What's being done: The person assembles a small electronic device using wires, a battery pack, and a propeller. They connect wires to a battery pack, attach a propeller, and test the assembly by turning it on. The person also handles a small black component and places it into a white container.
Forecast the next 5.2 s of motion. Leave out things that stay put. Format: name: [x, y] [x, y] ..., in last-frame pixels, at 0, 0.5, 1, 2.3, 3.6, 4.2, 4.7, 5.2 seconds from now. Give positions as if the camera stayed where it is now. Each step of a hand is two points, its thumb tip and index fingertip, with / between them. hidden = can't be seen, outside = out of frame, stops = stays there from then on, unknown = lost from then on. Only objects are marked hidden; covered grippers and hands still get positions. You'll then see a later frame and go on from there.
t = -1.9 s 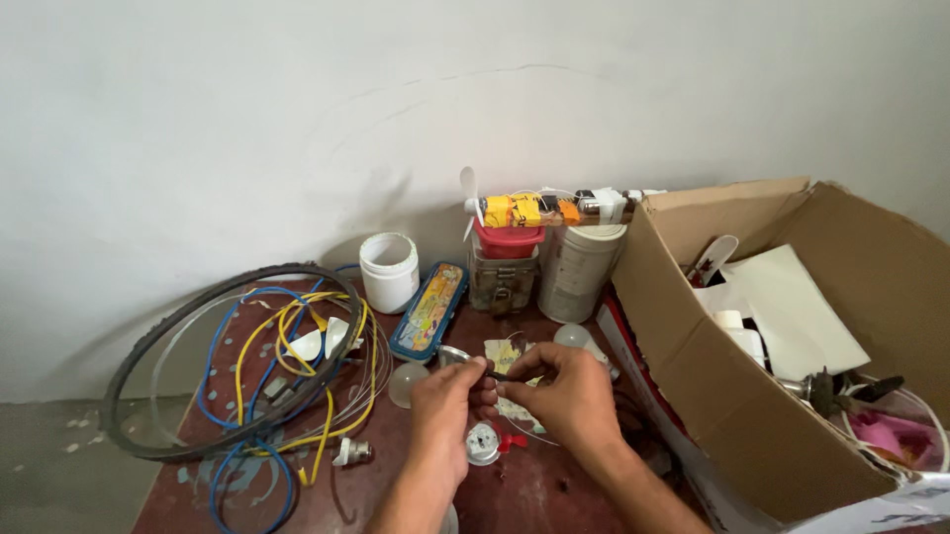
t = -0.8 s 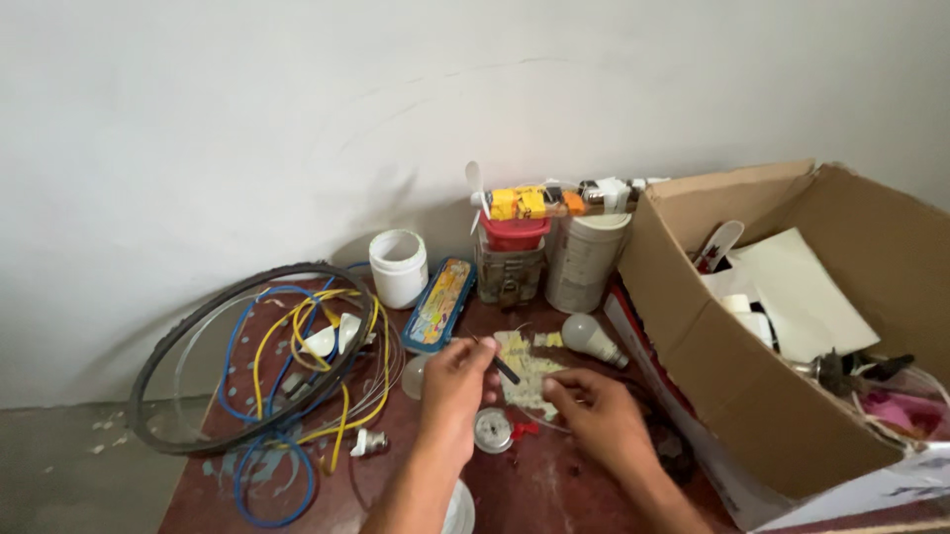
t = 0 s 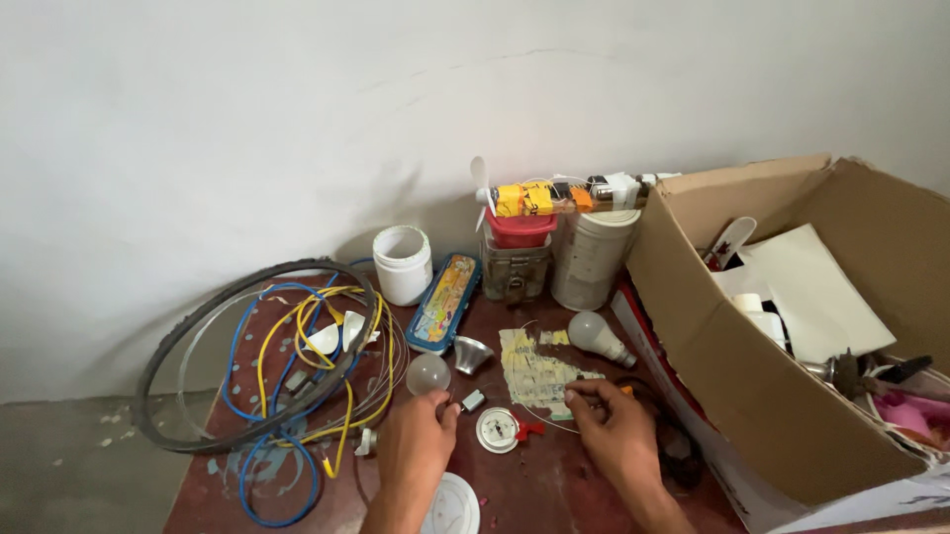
small black screwdriver: [498, 421] [491, 452] stops
small grey-black component with wire leads: [473, 400] [473, 400] [473, 400] [473, 400] [475, 394] [476, 392] [500, 376] [516, 388]
round white LED disc: [497, 430] [497, 430] [497, 430] [498, 420] [532, 381] stops
silver cone reflector: [472, 355] [472, 355] [472, 355] [478, 323] [490, 326] stops
left hand: [455, 407]/[445, 395] [425, 373]/[419, 365] [428, 379]/[424, 376] [467, 373]/[464, 346] [477, 397]/[468, 376] [487, 414]/[467, 398] [500, 385]/[505, 378] [522, 394]/[525, 395]
right hand: [570, 398]/[571, 389] [610, 381]/[619, 363] [595, 360]/[607, 321] [505, 449]/[501, 396] [544, 372]/[542, 370] [544, 368]/[542, 367] [545, 370]/[542, 356] [540, 371]/[529, 361]

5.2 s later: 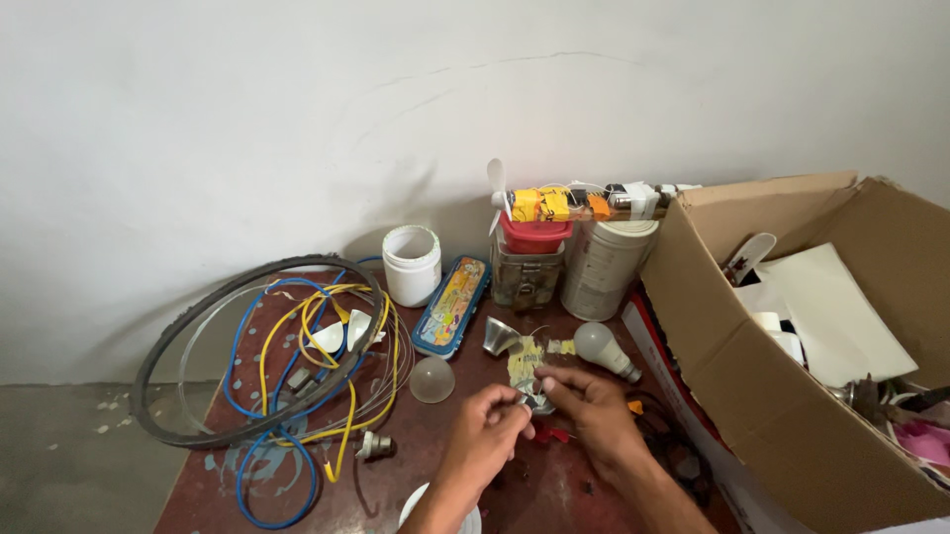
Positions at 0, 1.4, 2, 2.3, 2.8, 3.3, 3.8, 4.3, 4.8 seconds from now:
small grey-black component with wire leads: [524, 400] [519, 400] [510, 394] [513, 399] [501, 387] [470, 378] [465, 387] [467, 382] [462, 378]
left hand: [529, 407]/[531, 408] [520, 401]/[524, 400] [504, 393]/[512, 401] [511, 398]/[517, 404] [509, 400]/[511, 383] [471, 379]/[476, 378] [469, 387]/[473, 385] [469, 381]/[472, 381] [462, 378]/[467, 381]
right hand: [548, 383]/[537, 372] [551, 373]/[540, 379] [547, 376]/[538, 378] [545, 378]/[537, 380] [541, 378]/[533, 377] [515, 409]/[509, 374] [545, 378]/[544, 350] [554, 287]/[577, 270] [552, 227]/[553, 238]

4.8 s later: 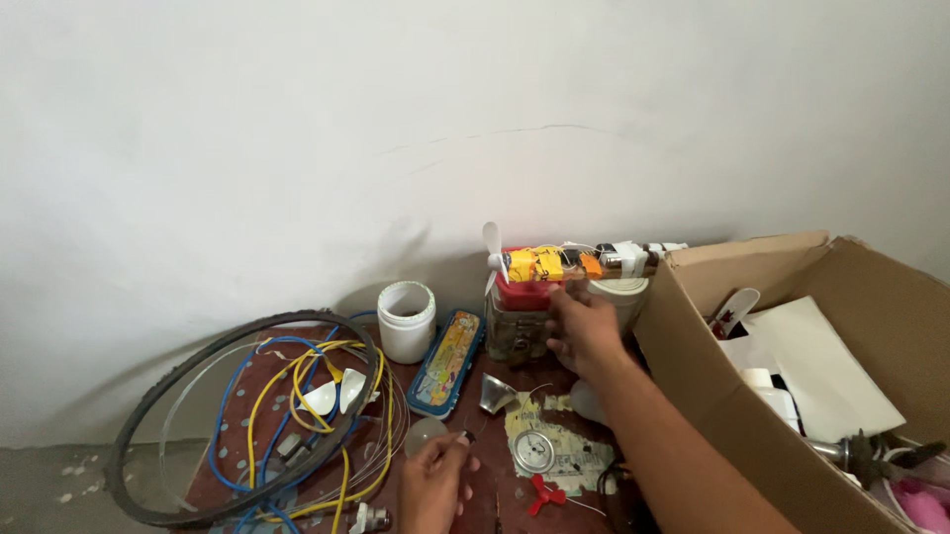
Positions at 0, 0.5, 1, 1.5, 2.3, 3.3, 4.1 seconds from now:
small grey-black component with wire leads: [463, 439] [453, 436] [445, 439] [432, 431] [394, 416] [417, 426] [399, 423]
white plastic jar: [407, 322] [407, 322] [407, 322] [418, 327] [487, 452] [462, 517] [462, 517]
yellow battery pack fan with white propeller: [573, 263] [573, 263] [573, 263] [573, 263] [573, 263] [573, 263] [578, 307]
left hand: [463, 440]/[468, 441] [455, 441]/[454, 439] [443, 446]/[447, 444] [430, 437]/[431, 432] [396, 423]/[396, 415] [421, 432]/[420, 424] [402, 430]/[403, 425]
right hand: [550, 286]/[551, 295] [509, 388]/[514, 371] [443, 353]/[431, 307] [434, 347]/[434, 327] [532, 468]/[526, 438] [600, 279]/[585, 292] [601, 327]/[586, 327]

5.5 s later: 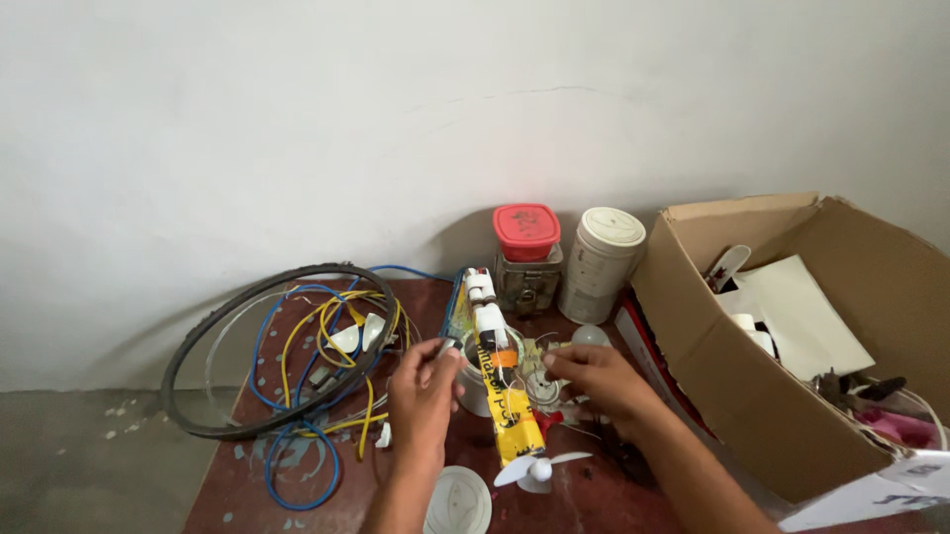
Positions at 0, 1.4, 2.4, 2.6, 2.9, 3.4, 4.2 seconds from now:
small grey-black component with wire leads: [447, 347] [460, 361] [482, 352] [468, 334] [468, 343] [484, 356] [495, 354]
left hand: [452, 354]/[452, 346] [463, 341]/[470, 347] [479, 333]/[483, 334] [467, 324]/[471, 329] [468, 329]/[471, 339] [483, 332]/[486, 340] [477, 332]/[473, 331]
right hand: [549, 362]/[545, 364] [529, 354]/[521, 352] [508, 346]/[505, 340] [513, 346]/[509, 340] [526, 350]/[523, 344] [509, 333]/[501, 334] [511, 355]/[505, 335]

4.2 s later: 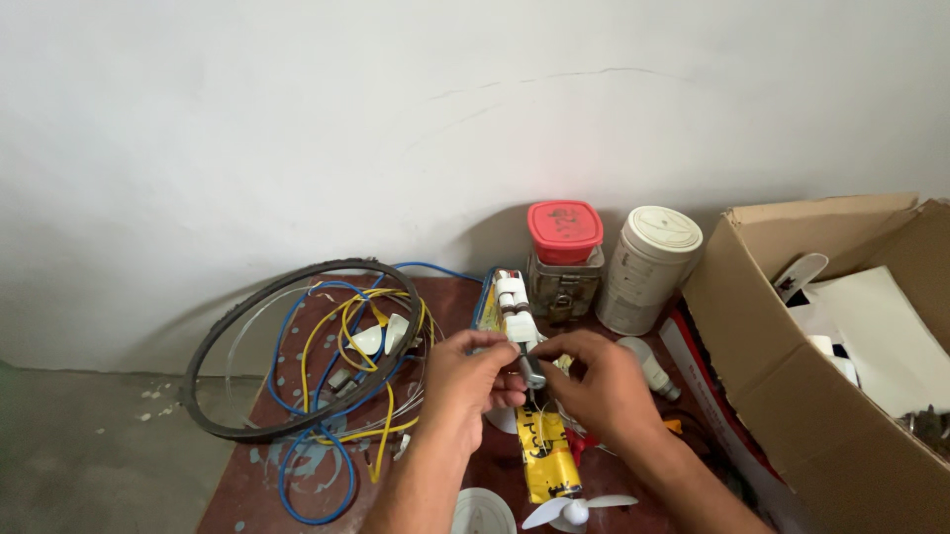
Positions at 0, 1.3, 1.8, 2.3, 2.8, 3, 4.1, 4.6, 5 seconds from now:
small grey-black component with wire leads: [531, 371] [603, 403] [618, 389] [660, 359] [648, 346] [643, 342] [643, 368] [644, 361] [593, 365]
small red propeller: [577, 442] [577, 442] [577, 421] [576, 389] [534, 335] [518, 319] [490, 342] [540, 369] [515, 347]
left hand: [512, 345]/[508, 343] [490, 334]/[499, 335] [502, 330]/[504, 319] [588, 396]/[593, 364] [539, 345]/[537, 333] [518, 330]/[525, 324] [485, 324]/[510, 333] [585, 384]/[581, 377] [557, 348]/[558, 347]
right hand: [550, 373]/[543, 350] [595, 418]/[605, 410] [595, 418]/[615, 398] [602, 382]/[625, 383] [645, 339]/[614, 370] [650, 339]/[627, 351] [601, 392]/[624, 385] [590, 383]/[632, 378] [595, 378]/[586, 380]

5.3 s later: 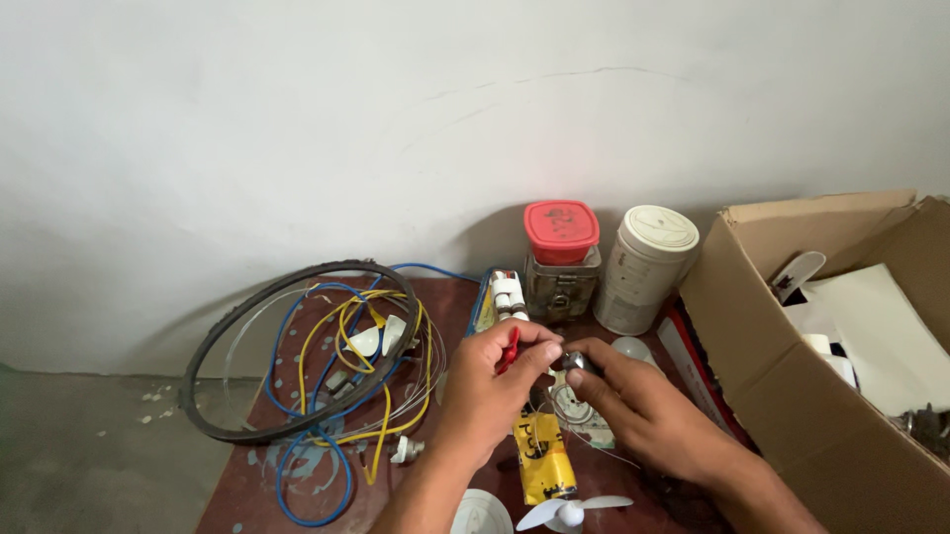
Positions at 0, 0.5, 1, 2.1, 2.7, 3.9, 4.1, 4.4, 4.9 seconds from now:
small grey-black component with wire leads: [572, 360] [574, 362] [571, 362] [573, 352] [582, 352] [591, 361] [588, 365] stops
small red propeller: [508, 350] [514, 353] [520, 353] [478, 333] [478, 334] [506, 350] [508, 354] [513, 355] [516, 357]
left hand: [556, 349]/[558, 345] [559, 353]/[559, 348] [560, 354]/[559, 348] [513, 326]/[520, 326] [515, 328]/[522, 328] [554, 345]/[556, 343] [555, 348]/[557, 347] [560, 349]/[562, 349] [563, 354]/[565, 352]
right hand: [575, 378]/[567, 369] [575, 382]/[567, 365] [573, 381]/[560, 363] [598, 363]/[563, 330] [592, 380]/[571, 330] [610, 376]/[587, 347] [609, 380]/[588, 354] [613, 383]/[593, 352] [612, 388]/[596, 356]

